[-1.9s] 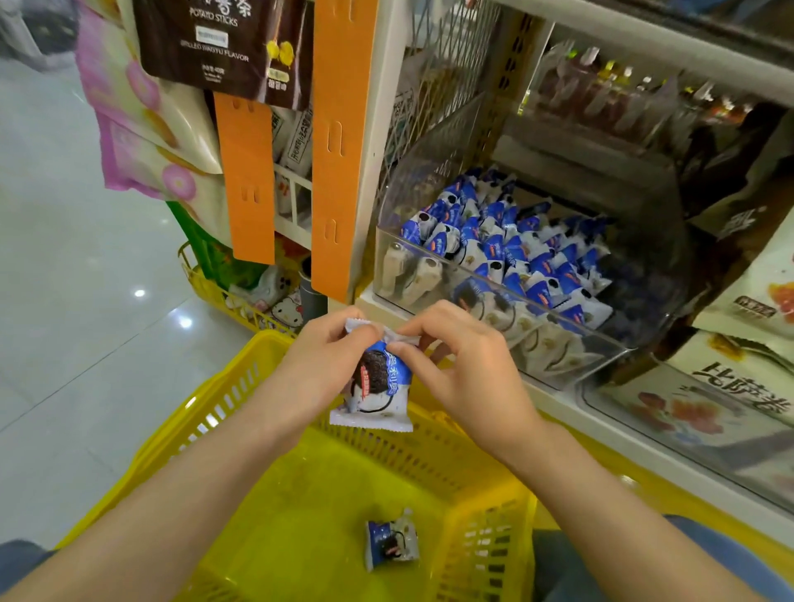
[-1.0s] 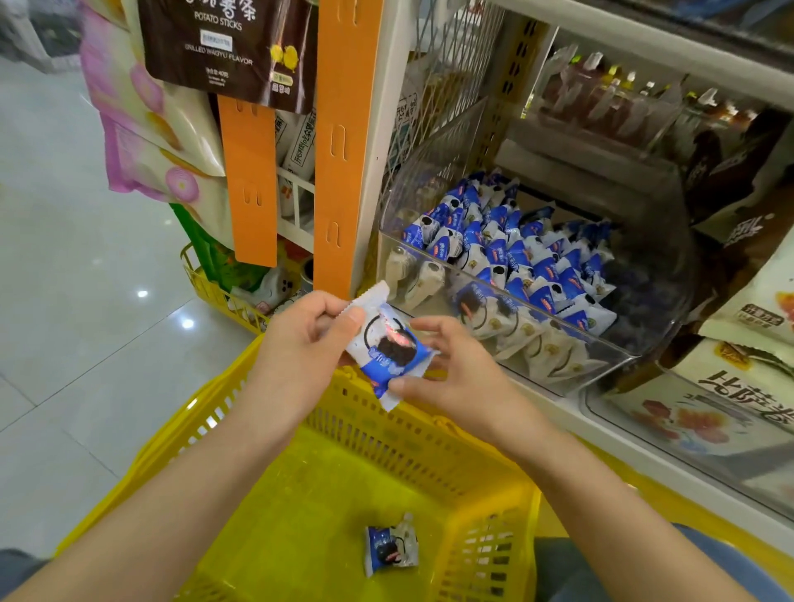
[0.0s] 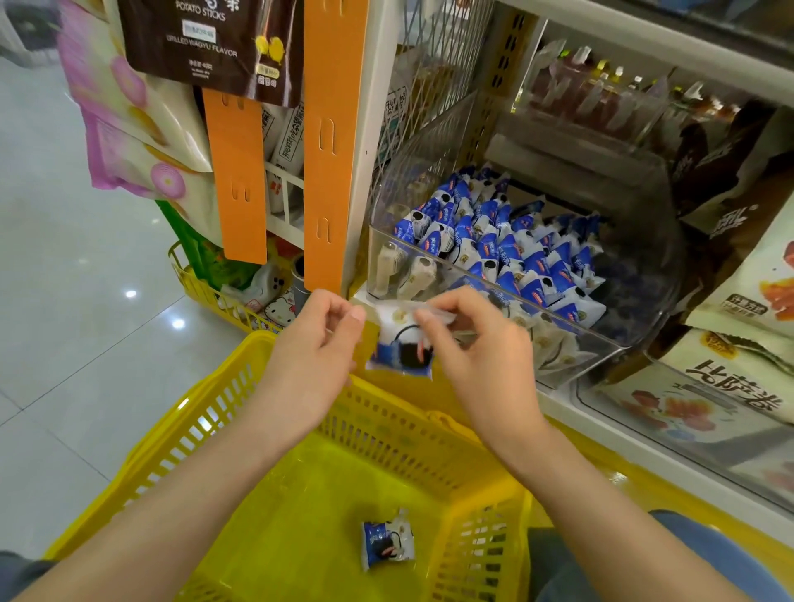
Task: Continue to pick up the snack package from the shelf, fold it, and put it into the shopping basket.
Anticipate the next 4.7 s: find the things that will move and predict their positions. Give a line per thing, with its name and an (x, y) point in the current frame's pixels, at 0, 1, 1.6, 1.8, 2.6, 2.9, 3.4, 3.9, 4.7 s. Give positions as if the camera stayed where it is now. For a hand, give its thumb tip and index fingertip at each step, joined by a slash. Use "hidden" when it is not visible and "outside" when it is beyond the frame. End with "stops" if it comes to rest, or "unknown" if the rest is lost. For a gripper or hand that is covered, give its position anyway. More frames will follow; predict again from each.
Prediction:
blue and white cookie packet: (401, 338) (388, 340) (390, 357) (385, 359) (389, 341) (379, 330) (404, 342) (397, 297) (360, 263)
blue and white cookie packet: (468, 291) (468, 291) (468, 291) (468, 291) (468, 291) (468, 291) (468, 291) (468, 291) (449, 288)
left hand: (359, 306)/(363, 323) (392, 336)/(376, 299) (398, 347)/(385, 340) (381, 335)/(372, 341) (369, 348)/(374, 317) (356, 315)/(363, 315) (411, 336)/(409, 317) (397, 293)/(399, 279) (356, 256)/(392, 257)
right hand: (417, 310)/(419, 314) (405, 328)/(407, 325) (396, 342)/(395, 351) (382, 340)/(387, 342) (383, 347)/(389, 316) (386, 329)/(381, 301) (408, 316)/(414, 316) (479, 219)/(472, 223) (468, 223)/(467, 235)

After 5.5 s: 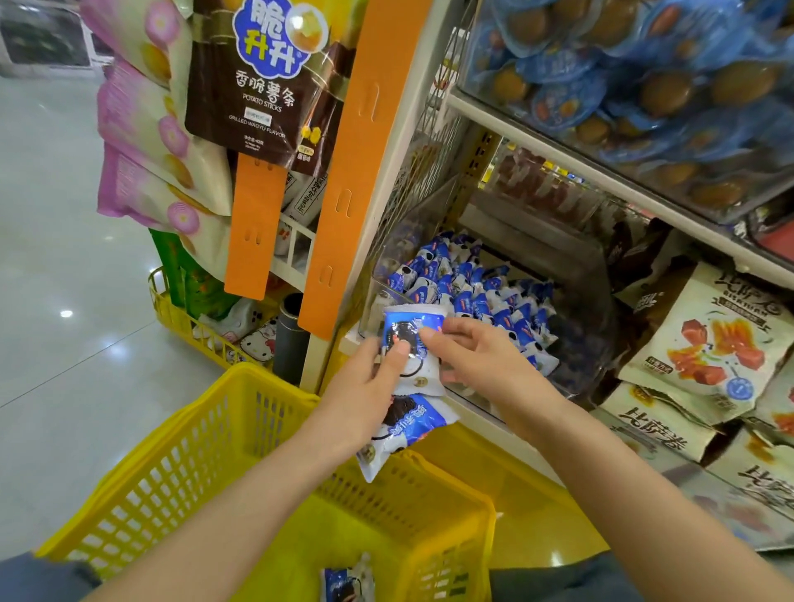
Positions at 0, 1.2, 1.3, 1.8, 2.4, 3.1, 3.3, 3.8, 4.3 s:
blue and white cookie packet: (404, 428) (428, 331) (427, 330) (441, 321) stops
blue and white cookie packet: (413, 348) (382, 347) (381, 347) (393, 384) (389, 415) (396, 384) (397, 388) (389, 418) (405, 361)
left hand: (403, 334)/(417, 342) (379, 318)/(370, 317) (380, 318)/(370, 319) (395, 375)/(401, 347) (398, 360)/(411, 380) (381, 355)/(393, 347) (380, 354)/(398, 360) (391, 363)/(397, 375) (361, 354)/(378, 385)
right hand: (417, 326)/(420, 328) (424, 308)/(433, 318) (424, 300)/(434, 310) (397, 348)/(397, 337) (398, 373)/(409, 379) (391, 386)/(404, 352) (390, 395)/(402, 361) (399, 369)/(400, 375) (429, 348)/(428, 346)

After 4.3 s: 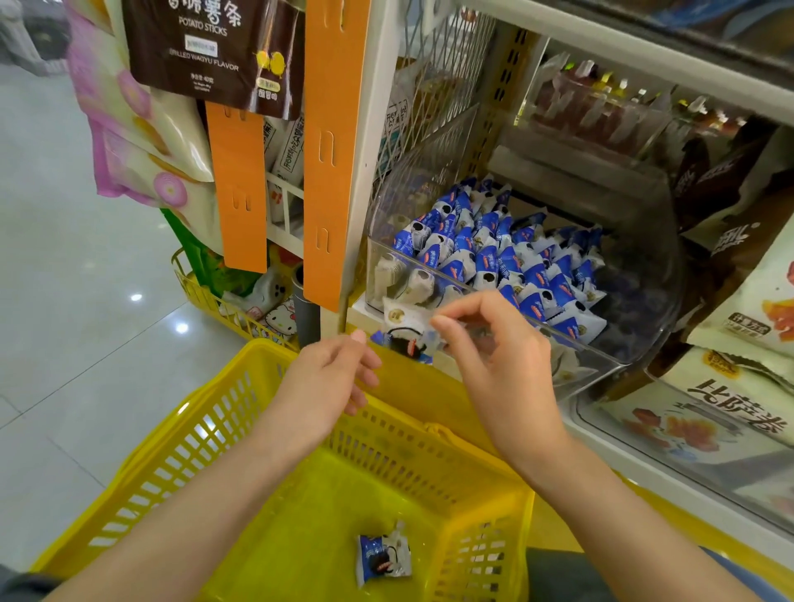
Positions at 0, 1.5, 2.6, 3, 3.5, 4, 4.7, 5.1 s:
blue and white cookie packet: (408, 333) (391, 372) (381, 347) (397, 346) (401, 308) (403, 298) (388, 302) (416, 273)
blue and white cookie packet: (501, 311) (501, 311) (501, 311) (501, 311) (501, 311) (496, 311) (448, 282) (403, 337)
left hand: (361, 326)/(381, 361) (381, 357)/(389, 338) (354, 345)/(380, 321) (409, 356)/(412, 327) (411, 318)/(407, 288) (414, 304)/(403, 272) (385, 269)/(406, 290) (446, 337)/(427, 294)
right hand: (433, 316)/(434, 314) (390, 350)/(397, 359) (396, 338)/(396, 307) (400, 333)/(412, 322) (503, 251)/(499, 254) (478, 307)/(496, 285) (462, 274)/(471, 251) (466, 258)/(463, 239)

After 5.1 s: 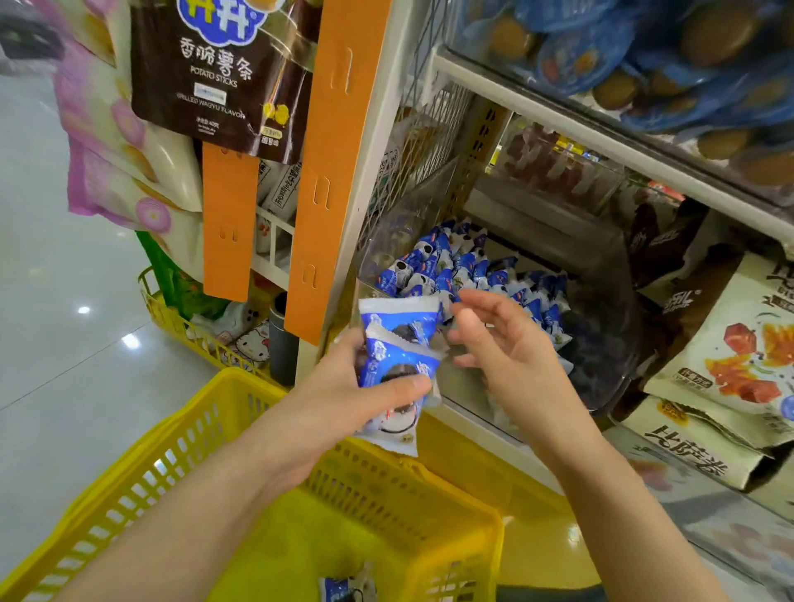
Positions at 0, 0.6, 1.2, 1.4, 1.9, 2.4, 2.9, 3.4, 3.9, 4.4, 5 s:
blue and white cookie packet: (403, 317) (506, 265) (467, 335) (447, 328) (443, 332) (452, 338) stops
blue and white cookie packet: (397, 387) (359, 333) (358, 326) (359, 326) (363, 332) (382, 380) (383, 422) (399, 393) (383, 423) (383, 435) (405, 389)
left hand: (433, 383)/(413, 337) (384, 315)/(384, 317) (390, 306)/(386, 308) (390, 306)/(386, 308) (390, 313)/(386, 306) (395, 376)/(396, 344) (381, 359)/(380, 387) (404, 398)/(387, 370) (388, 394)/(390, 377) (381, 375)/(383, 396) (362, 360)/(366, 384)
right hand: (453, 309)/(450, 290) (506, 241)/(517, 242) (448, 328)/(472, 327) (431, 306)/(465, 317) (433, 295)/(452, 312) (389, 348)/(385, 347) (383, 378)/(386, 385) (418, 360)/(418, 368) (371, 419)/(386, 364) (387, 391)/(386, 395) (426, 362)/(423, 360)

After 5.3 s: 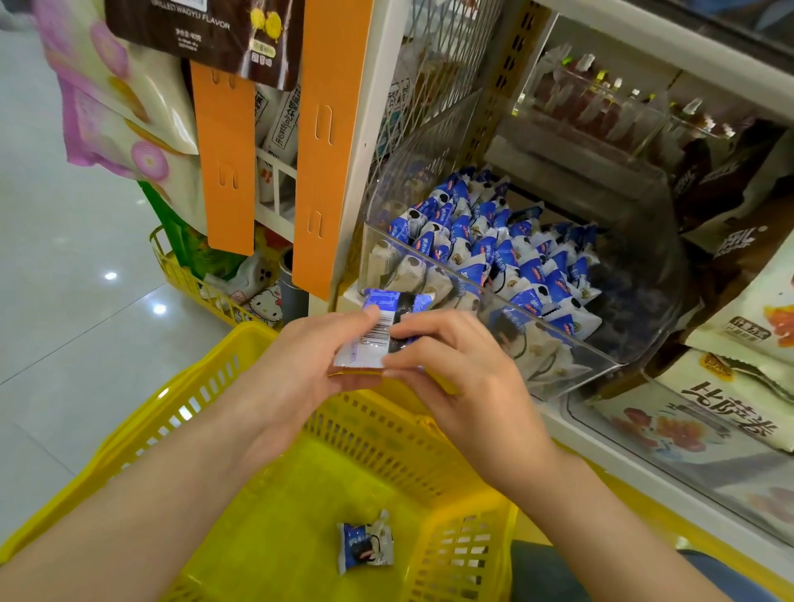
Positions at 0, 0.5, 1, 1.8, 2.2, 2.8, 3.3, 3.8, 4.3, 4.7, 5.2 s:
blue and white cookie packet: (382, 330) (400, 336) (391, 369) (384, 357) (395, 339) (397, 312) (414, 315) (389, 304) (433, 286) (438, 278) (517, 282)
blue and white cookie packet: (520, 319) (520, 319) (520, 319) (520, 319) (520, 319) (520, 319) (521, 330) (460, 292) (420, 354) (428, 348) (386, 316)
left hand: (381, 308)/(407, 331) (385, 336)/(393, 310) (382, 343)/(393, 316) (365, 320)/(376, 330) (380, 325)/(402, 324) (404, 306)/(409, 275) (420, 306)/(417, 279) (386, 279)/(410, 285) (454, 352)/(452, 312) (465, 358)/(465, 315) (407, 303)/(412, 278)
right hand: (392, 359)/(388, 354) (417, 321)/(399, 332) (390, 343)/(400, 352) (368, 368)/(382, 321) (377, 353)/(398, 303) (503, 261)/(493, 241) (513, 282)/(516, 282) (507, 247)/(507, 257) (473, 271)/(465, 258) (469, 280)/(459, 290) (536, 235)/(533, 242)

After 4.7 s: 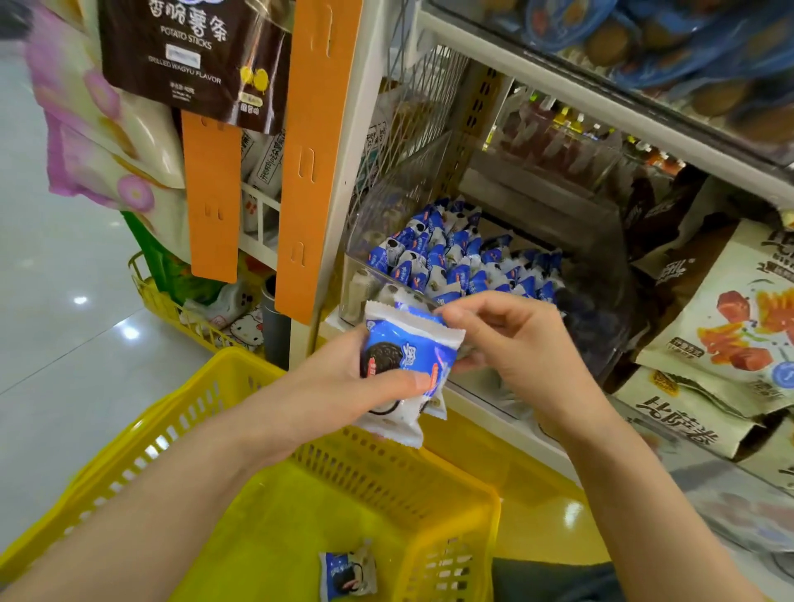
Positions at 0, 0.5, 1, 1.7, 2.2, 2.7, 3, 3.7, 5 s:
blue and white cookie packet: (413, 307) (487, 306) (478, 339) (466, 330) (466, 329) hidden hidden hidden hidden
blue and white cookie packet: (404, 371) (366, 342) (362, 351) (363, 355) (362, 354) (389, 355) (384, 383) (380, 314) (404, 359)
left hand: (438, 380)/(438, 340) (385, 330)/(390, 306) (381, 335)/(385, 312) (381, 339)/(388, 316) (382, 336)/(384, 313) (406, 337)/(411, 309) (384, 318)/(391, 339) (372, 313)/(351, 286) (370, 322)/(363, 344)
right hand: (441, 308)/(432, 317) (503, 264)/(501, 270) (475, 301)/(482, 314) (460, 299)/(467, 299) (459, 305)/(459, 293) (425, 302)/(419, 287) (400, 327)/(391, 335) (415, 333)/(422, 316) (412, 321)/(410, 318)

